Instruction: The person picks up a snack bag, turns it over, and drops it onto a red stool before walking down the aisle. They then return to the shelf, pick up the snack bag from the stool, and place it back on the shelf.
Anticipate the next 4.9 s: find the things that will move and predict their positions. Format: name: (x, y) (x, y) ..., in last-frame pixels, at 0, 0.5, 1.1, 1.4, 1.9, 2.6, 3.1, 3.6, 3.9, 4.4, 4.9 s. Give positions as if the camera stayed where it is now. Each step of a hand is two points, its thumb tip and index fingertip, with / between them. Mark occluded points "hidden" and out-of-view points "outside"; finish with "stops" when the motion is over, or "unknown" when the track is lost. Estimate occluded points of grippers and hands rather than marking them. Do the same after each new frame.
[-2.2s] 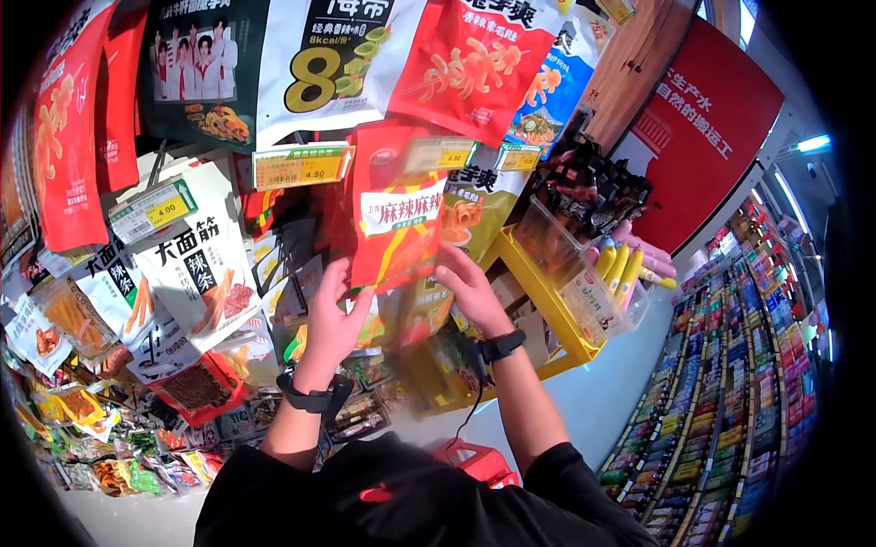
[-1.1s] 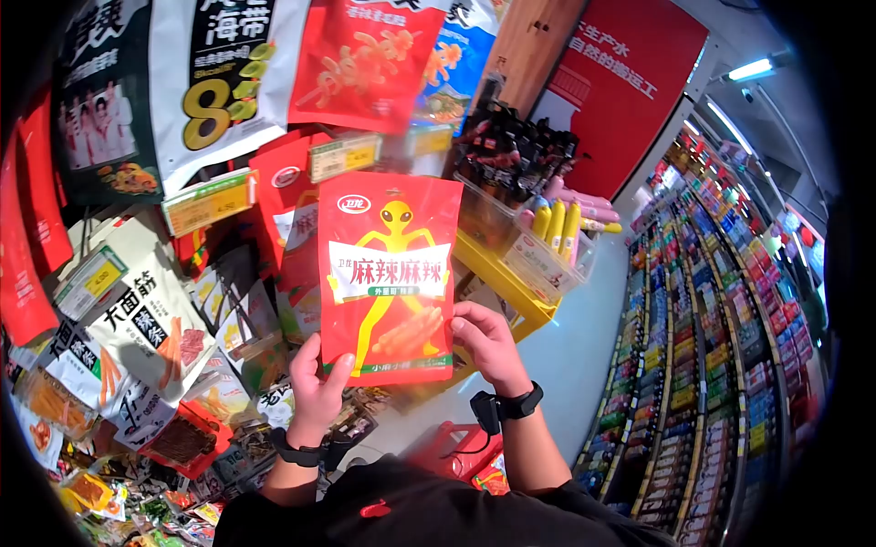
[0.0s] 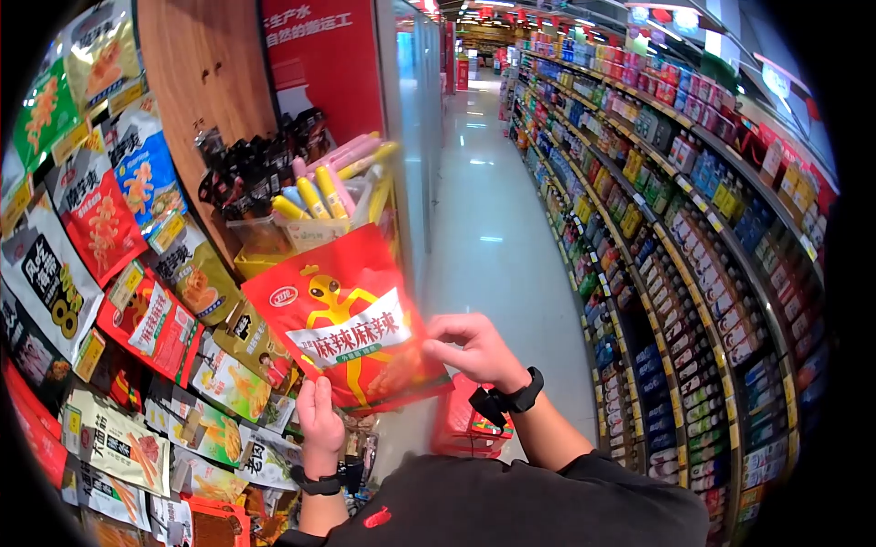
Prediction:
red snack bag with yellow alien: (348, 325) (401, 330) (455, 371) (474, 378) (536, 365) (570, 354) (576, 360) (565, 384) (551, 396) (519, 420) (502, 435)
left hand: (321, 374)/(330, 393) (368, 378)/(387, 380) (432, 416)/(434, 400) (458, 423)/(458, 410) (520, 404)/(521, 389) (551, 374)/(553, 361) (559, 380)/(561, 371) (552, 398)/(549, 396) (542, 404)/(538, 406) (505, 426)/(500, 431) (492, 434)/(490, 440)
right hand: (429, 344)/(427, 343) (498, 354)/(491, 354) (547, 380)/(538, 379) (566, 390)/(559, 389) (609, 386)/(604, 381) (628, 369)/(622, 365) (622, 383)/(619, 378) (611, 400)/(607, 400) (594, 410)/(591, 410) (558, 425)/(554, 428) (535, 439)/(531, 440)

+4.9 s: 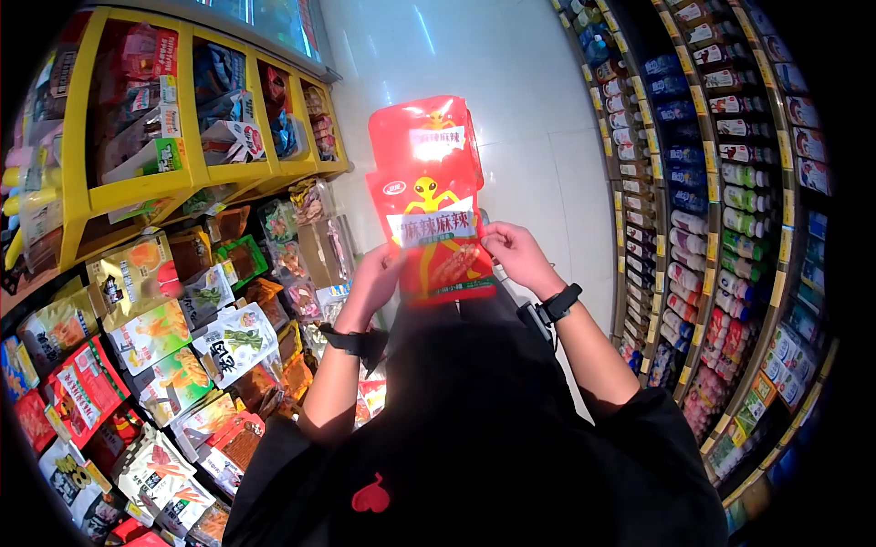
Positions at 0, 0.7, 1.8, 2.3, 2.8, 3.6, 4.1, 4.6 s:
red snack bag with yellow alien: (434, 230) (443, 184) (439, 143) stops
left hand: (406, 250)/(408, 254) (414, 194)/(411, 195) (411, 160)/(410, 164) (396, 257)/(392, 266) (368, 276)/(371, 283) (374, 277)/(376, 279) (375, 281)/(378, 278) (385, 269)/(387, 269)
right hand: (485, 238)/(480, 237) (476, 193)/(471, 194) (476, 163)/(483, 155) (518, 241)/(513, 245) (535, 244)/(531, 247) (549, 259)/(545, 259) (554, 255)/(549, 254) (548, 281)/(545, 284)

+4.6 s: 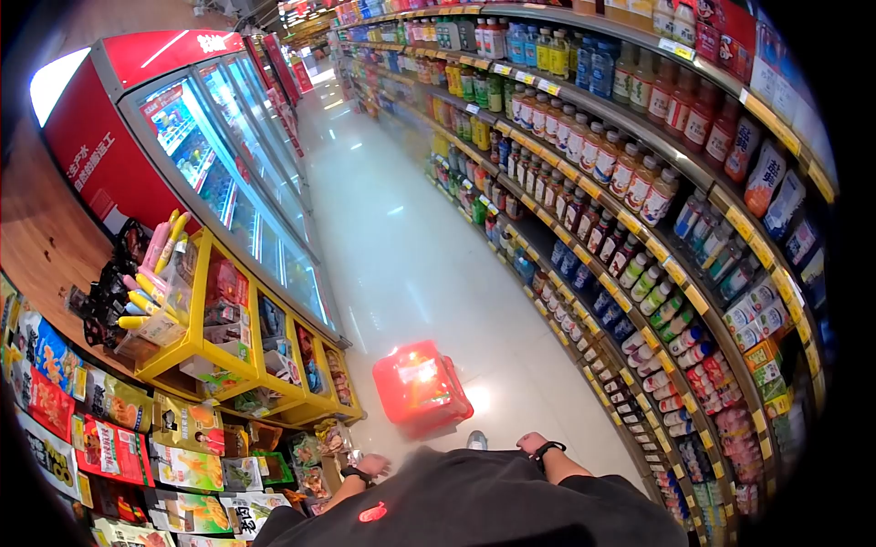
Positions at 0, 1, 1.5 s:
left hand: (389, 456)/(391, 459) outside/(403, 546) outside
right hand: (516, 438)/(518, 443) (489, 453)/(492, 452) (489, 467)/(493, 464)

